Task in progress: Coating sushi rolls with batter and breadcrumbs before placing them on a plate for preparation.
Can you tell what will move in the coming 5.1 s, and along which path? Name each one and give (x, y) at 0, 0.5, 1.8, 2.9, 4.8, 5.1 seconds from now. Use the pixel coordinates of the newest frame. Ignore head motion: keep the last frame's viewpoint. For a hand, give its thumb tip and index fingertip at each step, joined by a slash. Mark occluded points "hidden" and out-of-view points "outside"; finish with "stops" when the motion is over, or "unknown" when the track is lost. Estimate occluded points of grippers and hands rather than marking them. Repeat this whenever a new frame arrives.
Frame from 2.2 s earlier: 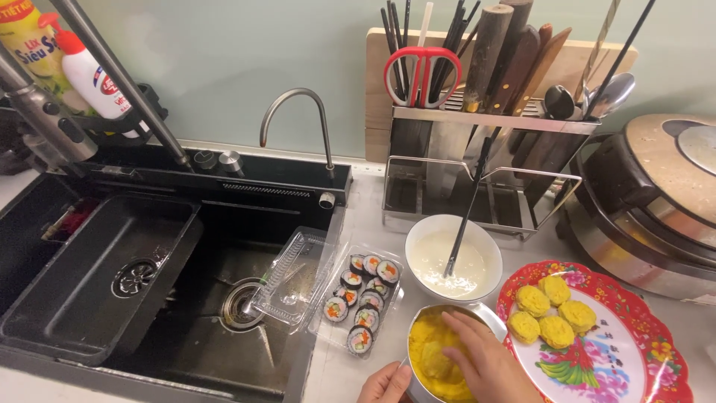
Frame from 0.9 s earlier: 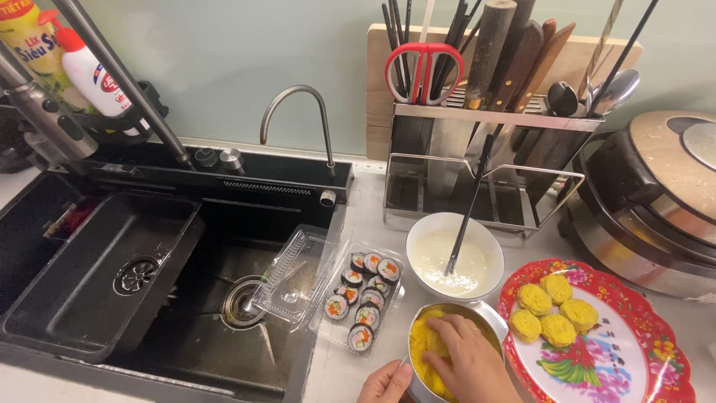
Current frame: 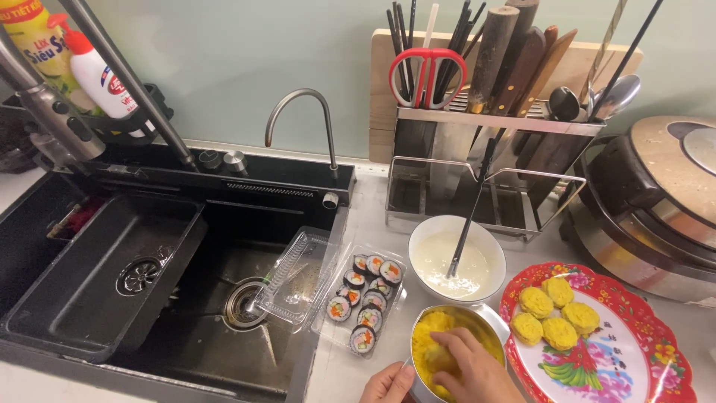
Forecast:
sushi roll slice: hidden (438, 347) (446, 342) (457, 333) (538, 361) (538, 362)
right hand: (432, 377)/(429, 339) (436, 366)/(436, 321) (443, 347)/(439, 320) (468, 323)/(443, 317) (536, 361)/(532, 349) (450, 364)/(455, 368)

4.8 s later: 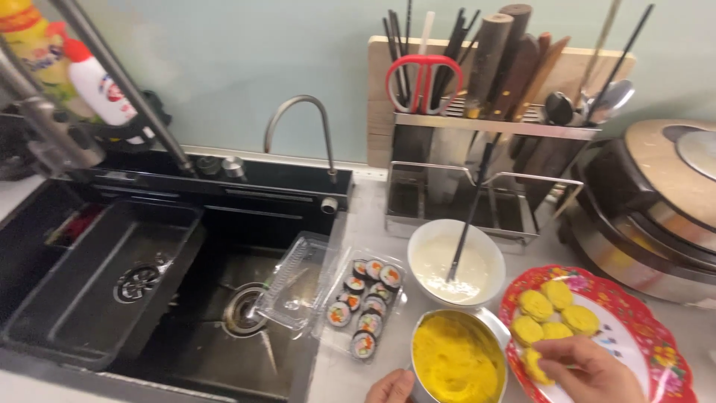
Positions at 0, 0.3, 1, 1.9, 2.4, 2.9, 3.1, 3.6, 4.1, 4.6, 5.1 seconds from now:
sushi roll slice: (364, 345) (364, 345) (364, 337) (422, 264) (447, 263) (439, 263) (437, 260) (452, 280) (445, 262) (463, 264) (486, 199)
pair of black chopsticks: (470, 213) (470, 213) (470, 213) (534, 254) (571, 301) (505, 318) (548, 278) (543, 322) (504, 308) (547, 269) (606, 250)
right hand: (537, 365)/(533, 353) (451, 369)/(456, 373) (493, 258)/(492, 241) (510, 234)/(501, 263) (525, 301)/(512, 291) (475, 323)/(469, 303) (521, 267)/(505, 271) (512, 329)/(490, 319) (471, 314)/(471, 297) (525, 252)/(516, 264) (645, 258)/(618, 248)

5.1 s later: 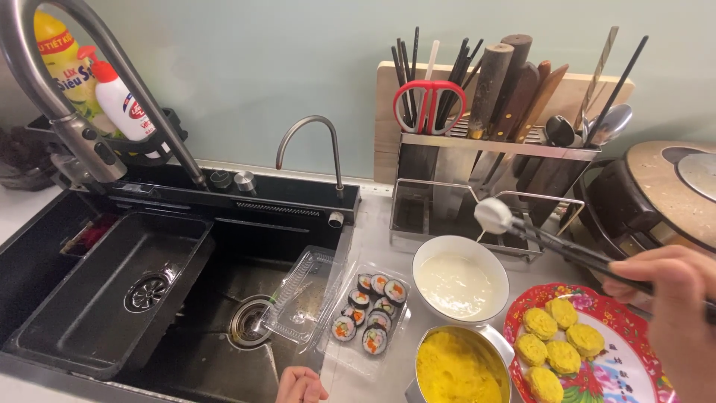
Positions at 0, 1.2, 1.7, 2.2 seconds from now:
sushi roll slice: (492, 215) (455, 268) (435, 288) (494, 203)
pair of black chopsticks: (610, 266) (563, 306) (534, 321) (607, 259)
right hand: (647, 275)/(621, 265) (578, 284)/(548, 297) (554, 298)/(525, 311) (682, 250)/(631, 265)

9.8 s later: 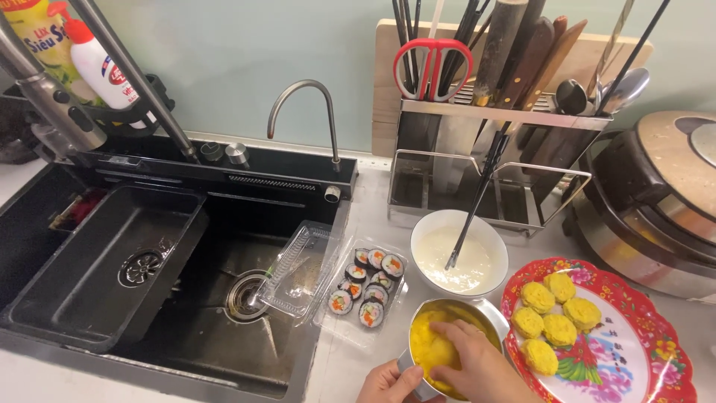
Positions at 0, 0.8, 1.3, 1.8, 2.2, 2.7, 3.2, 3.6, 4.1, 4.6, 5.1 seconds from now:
sushi roll slice: (442, 350) (443, 343) (444, 338) (446, 333) (432, 347) (435, 344) (437, 341) (447, 340) (444, 339) (441, 338) (454, 328)
right hand: (434, 374)/(432, 326) (441, 361)/(437, 320) (433, 359)/(445, 315) (438, 348)/(443, 312) (440, 342)/(433, 318) (434, 370)/(426, 320) (426, 357)/(427, 319) (443, 349)/(435, 326) (435, 373)/(437, 323) (434, 353)/(435, 319) (466, 317)/(442, 305)

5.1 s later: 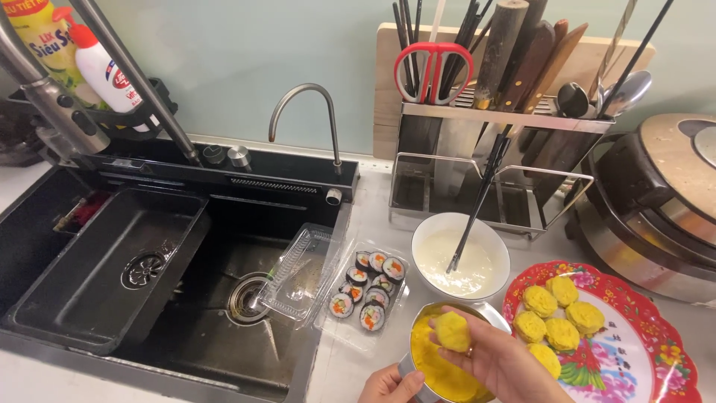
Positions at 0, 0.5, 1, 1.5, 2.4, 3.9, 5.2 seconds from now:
sushi roll slice: (452, 331) (450, 340) (457, 352) (588, 375) (575, 366) stops
sushi roll slice: (394, 269) (394, 269) (394, 269) (394, 269) (394, 269) (426, 242) (443, 253)
pair of black chopsticks: (478, 204) (478, 204) (478, 204) (478, 204) (478, 204) (492, 237) (563, 263)
right hand: (465, 321)/(441, 309) (456, 328)/(438, 317) (454, 351)/(445, 324) (579, 370)/(579, 343) (553, 358)/(541, 336) (473, 204)/(482, 241) (551, 244)/(528, 254)

